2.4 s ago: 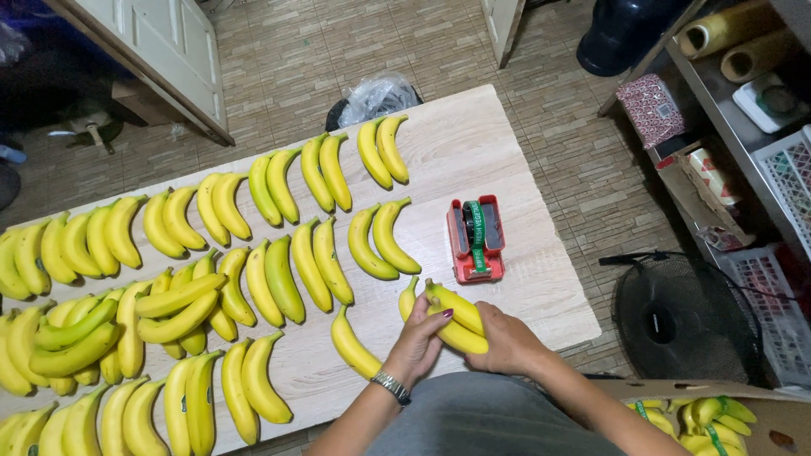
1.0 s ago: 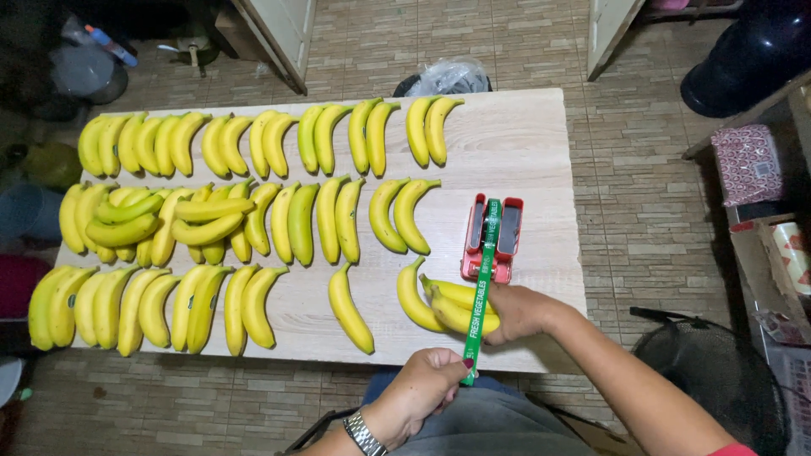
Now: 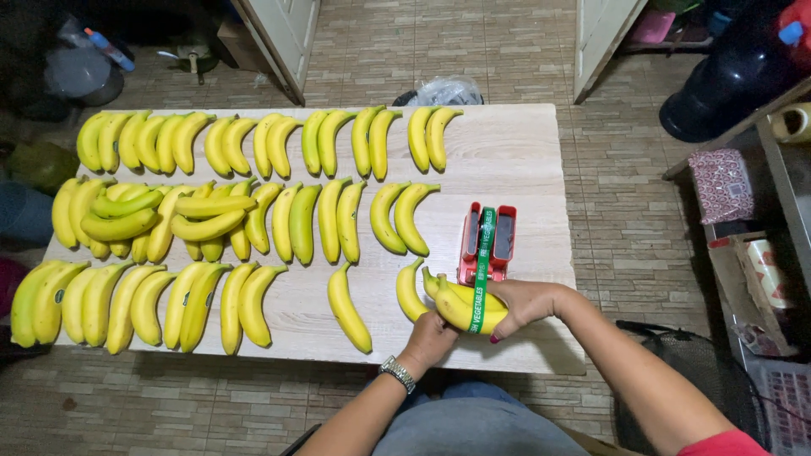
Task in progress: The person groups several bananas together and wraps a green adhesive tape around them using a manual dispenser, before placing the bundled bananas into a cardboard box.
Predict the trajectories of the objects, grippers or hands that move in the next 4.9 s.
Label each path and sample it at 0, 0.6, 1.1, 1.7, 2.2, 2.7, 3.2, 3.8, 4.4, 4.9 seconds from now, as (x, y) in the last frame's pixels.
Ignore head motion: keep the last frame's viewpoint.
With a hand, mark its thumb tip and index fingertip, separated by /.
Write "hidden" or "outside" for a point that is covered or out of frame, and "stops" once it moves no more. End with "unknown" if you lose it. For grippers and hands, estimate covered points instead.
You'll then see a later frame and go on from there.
pair of yellow bananas: (468, 307) (463, 306) (470, 316) (474, 322) (469, 319) (455, 328) (423, 329) (395, 303) (420, 315) outside
left hand: (459, 324)/(463, 328) (462, 332)/(469, 303) (465, 314)/(465, 298) (474, 324)/(473, 307) (469, 323)/(470, 306) (444, 338)/(454, 299) (418, 337)/(435, 294) (393, 299)/(416, 265) (416, 318)/(429, 308) (452, 371)/(465, 362)
right hand: (491, 341)/(478, 308) (485, 347)/(477, 307) (474, 302)/(474, 306) (476, 290)/(473, 293) (475, 294)/(471, 298) (469, 294)/(461, 295) (435, 300)/(423, 302) (403, 297)/(395, 288) (434, 316)/(432, 303) outside/(536, 443)

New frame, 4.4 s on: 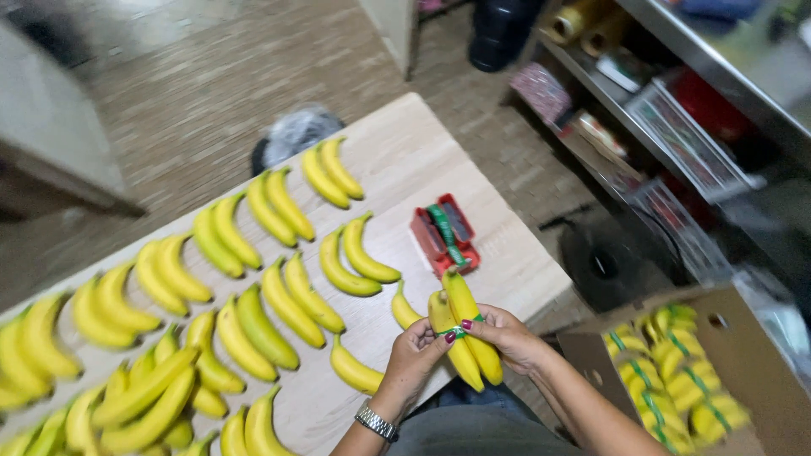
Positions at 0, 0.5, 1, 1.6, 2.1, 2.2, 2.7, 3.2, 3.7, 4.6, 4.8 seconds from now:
pair of yellow bananas: (464, 332) (610, 375) outside outside outside outside outside hidden hidden hidden hidden
pair of yellow bananas with an oval sticker: (352, 369) (352, 369) (352, 369) (352, 369) (352, 369) (352, 369) (352, 369) (352, 369) (362, 366) (381, 353) (382, 353)
left hand: (455, 337)/(453, 320) (499, 356)/(498, 341) (503, 375)/(505, 369) (486, 364)/(484, 355) (502, 366)/(503, 354) (502, 370)/(503, 356) (518, 382)/(511, 369) (455, 401)/(449, 392) (354, 363)/(342, 373) (362, 366)/(354, 371) (361, 367)/(353, 371)
right hand: (464, 324)/(449, 314) (603, 369)/(584, 359) outside outside outside outside outside (663, 328)/(664, 320) (423, 321)/(418, 296) (408, 329)/(389, 326) (414, 329)/(398, 327)

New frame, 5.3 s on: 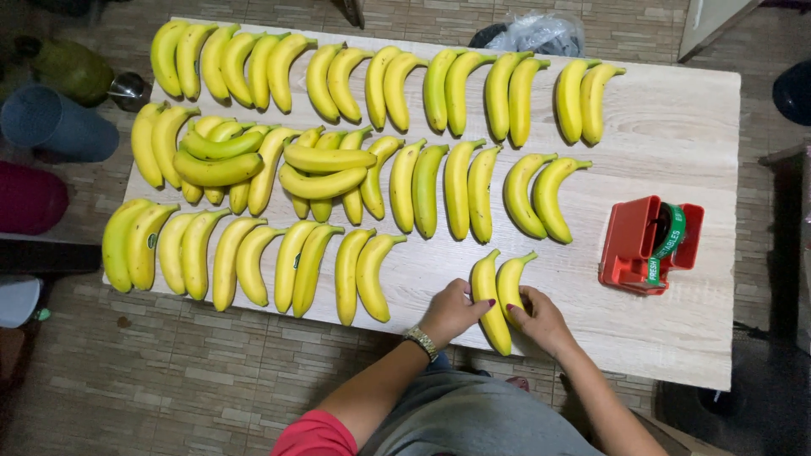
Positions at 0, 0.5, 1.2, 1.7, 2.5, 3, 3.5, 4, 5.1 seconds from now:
pair of yellow bananas with an oval sticker: (498, 299) (502, 304) (496, 302) (499, 302) (491, 296) (489, 294) (490, 299) (489, 298) (461, 300)
left hand: (490, 303)/(471, 294) (491, 311)/(478, 294) (493, 306)/(471, 282) (495, 307)/(477, 288) (490, 288)/(480, 265) (498, 282)/(493, 246) (493, 270)/(495, 267) (491, 270)/(494, 267) (465, 270)/(465, 259)
right hand: (509, 309)/(511, 291) (506, 308)/(524, 295) (506, 309)/(516, 291) (509, 309)/(516, 290) (487, 335)/(513, 288) (490, 333)/(511, 284) (486, 333)/(528, 290) (493, 330)/(524, 305) (476, 334)/(498, 299)

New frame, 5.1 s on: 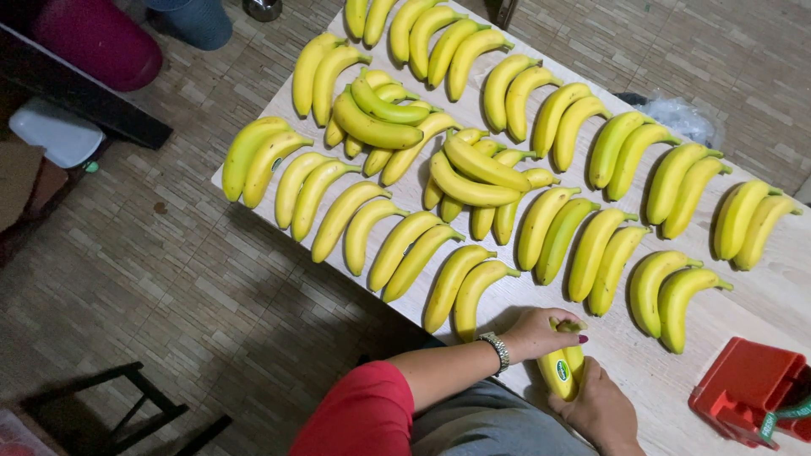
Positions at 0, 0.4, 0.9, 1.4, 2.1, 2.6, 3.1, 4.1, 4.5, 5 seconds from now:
pair of yellow bananas with an oval sticker: (563, 365) (566, 361) (610, 390) outside outside (708, 434) (700, 433) (699, 434) (699, 445) (701, 449)
red tape dispenser with green tape: (755, 394) (755, 394) (755, 394) (755, 394) (805, 401) outside stops
left hand: (584, 339)/(578, 324) (586, 322)/(576, 314) (625, 348)/(629, 341) (721, 426)/(722, 416) (723, 373)/(711, 379) (736, 396)/(727, 397) outside outside (657, 450)/outside outside/(690, 430)
right hand: (549, 399)/(582, 374) (578, 370)/(573, 351) (630, 391)/(582, 381) outside/(652, 441) outside/(703, 428) (728, 442)/(691, 419) (733, 447)/(680, 415) (736, 445)/(681, 436) outside/(684, 445) outside/(676, 428)

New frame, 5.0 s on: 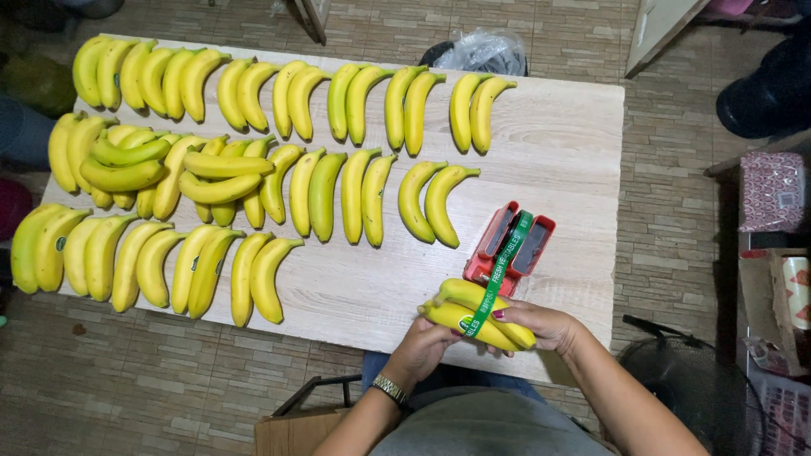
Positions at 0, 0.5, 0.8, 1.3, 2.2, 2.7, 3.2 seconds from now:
pair of yellow bananas with an oval sticker: (479, 315) (476, 313) (470, 322) (472, 333) (463, 342) (458, 342) (456, 359)
left hand: (462, 333)/(461, 303) (452, 302)/(439, 283) (441, 339)/(442, 295) (475, 300)/(468, 307) (489, 311)/(469, 316) (474, 310)/(460, 320) (469, 327)/(482, 321)
right hand: (497, 319)/(473, 307) (485, 321)/(474, 297) (486, 334)/(470, 303) (490, 346)/(474, 317) (476, 366)/(474, 336) (472, 363)/(479, 342) (470, 393)/(469, 336)

